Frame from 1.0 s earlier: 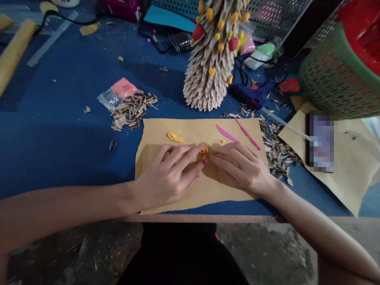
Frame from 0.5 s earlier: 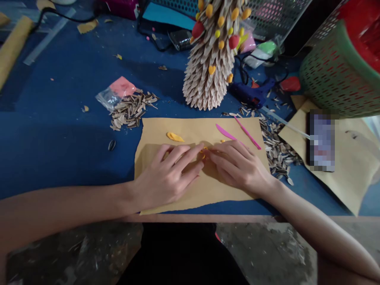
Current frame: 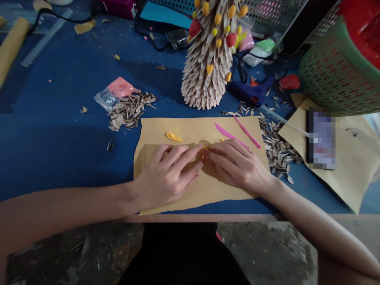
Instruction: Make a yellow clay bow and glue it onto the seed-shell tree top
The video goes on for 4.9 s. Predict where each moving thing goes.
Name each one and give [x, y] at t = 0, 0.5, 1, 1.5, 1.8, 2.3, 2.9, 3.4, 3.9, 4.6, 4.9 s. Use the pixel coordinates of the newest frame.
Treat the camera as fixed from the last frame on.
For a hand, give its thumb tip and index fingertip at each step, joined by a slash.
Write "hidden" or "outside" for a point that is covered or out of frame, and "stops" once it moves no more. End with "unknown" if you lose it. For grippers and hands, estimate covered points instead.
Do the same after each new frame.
left hand: [195, 170]/[201, 161] [195, 170]/[201, 162] [195, 170]/[201, 162] [194, 171]/[201, 162] [195, 170]/[201, 162] [195, 170]/[204, 160] [195, 170]/[203, 159] [195, 170]/[204, 160] [194, 169]/[201, 165] [203, 154]/[205, 146] [203, 158]/[204, 145]
right hand: [216, 160]/[206, 155] [217, 160]/[207, 156] [213, 161]/[205, 156] [212, 162]/[204, 157] [217, 158]/[204, 150] [215, 150]/[208, 149] [207, 149]/[205, 151] [208, 149]/[205, 151] [226, 142]/[218, 142] [228, 155]/[221, 149] [237, 142]/[234, 137]

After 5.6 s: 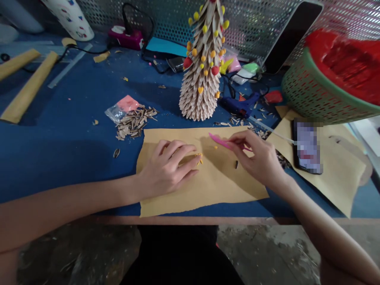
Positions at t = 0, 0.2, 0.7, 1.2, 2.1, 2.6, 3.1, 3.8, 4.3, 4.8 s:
thin pink sculpting tool: [232, 145] [220, 153] [221, 154] [221, 154] [223, 155] stops
right hand: [229, 144]/[228, 143] [221, 154]/[216, 155] [223, 157]/[220, 157] [223, 156]/[220, 157] [225, 156]/[223, 159] [225, 155]/[223, 159] [221, 157]/[218, 159] stops

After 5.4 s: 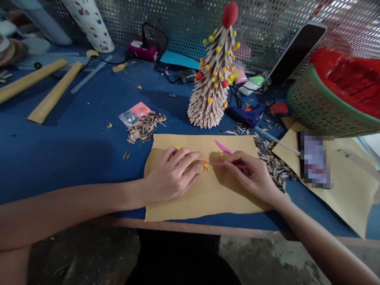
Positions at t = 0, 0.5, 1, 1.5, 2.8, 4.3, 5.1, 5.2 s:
thin pink sculpting tool: [229, 165] [232, 160] [234, 159] [239, 159] [247, 153] [233, 160] stops
right hand: [226, 163]/[224, 166] [230, 158]/[229, 162] [230, 158]/[230, 161] [233, 156]/[233, 157] [238, 153]/[235, 155] [228, 160]/[227, 165] stops

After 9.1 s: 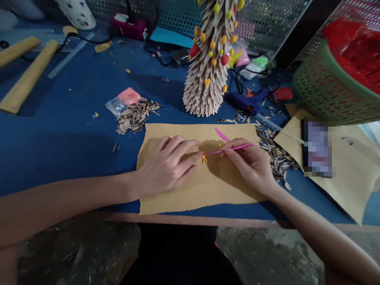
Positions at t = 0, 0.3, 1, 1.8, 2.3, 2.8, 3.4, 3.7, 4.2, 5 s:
thin pink sculpting tool: [230, 149] [230, 149] [231, 149] [239, 149] [231, 155] [230, 157] [232, 155] [231, 156] [227, 157] [218, 150]
right hand: [227, 149]/[222, 153] [226, 149]/[221, 152] [227, 149]/[222, 153] [233, 150]/[227, 153] [225, 157]/[218, 157] [220, 160]/[216, 158] [227, 157]/[221, 157] [226, 157]/[219, 157] [216, 156]/[213, 155] [208, 155]/[209, 158]

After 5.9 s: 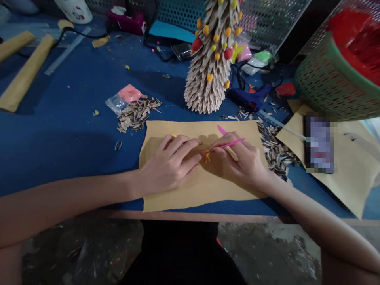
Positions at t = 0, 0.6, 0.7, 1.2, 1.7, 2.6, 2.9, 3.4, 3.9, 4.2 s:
thin pink sculpting tool: [227, 145] [271, 116] [264, 115] [250, 127] [247, 131] [256, 125] [256, 125] [256, 125] hidden hidden
clear bag of yellow clay: [237, 51] [237, 51] [237, 51] [237, 51] [237, 51] [237, 51] [234, 53] [251, 102] [220, 134] [208, 137]
left hand: [198, 160]/[199, 155] [196, 159]/[199, 156] [196, 159]/[200, 155] [199, 161]/[207, 155] [199, 162]/[206, 156] [199, 159]/[208, 151] [200, 159]/[210, 150] [206, 151]/[215, 120] [220, 133]/[217, 132] [213, 126]/[209, 138]
right hand: [216, 150]/[212, 150] [257, 123]/[253, 129] [253, 126]/[251, 126] [242, 135]/[241, 134] [241, 135]/[239, 135] [260, 63]/[258, 61] [237, 39]/[243, 32] [266, 75]/[267, 90] [232, 129]/[227, 129] [222, 137]/[223, 148]

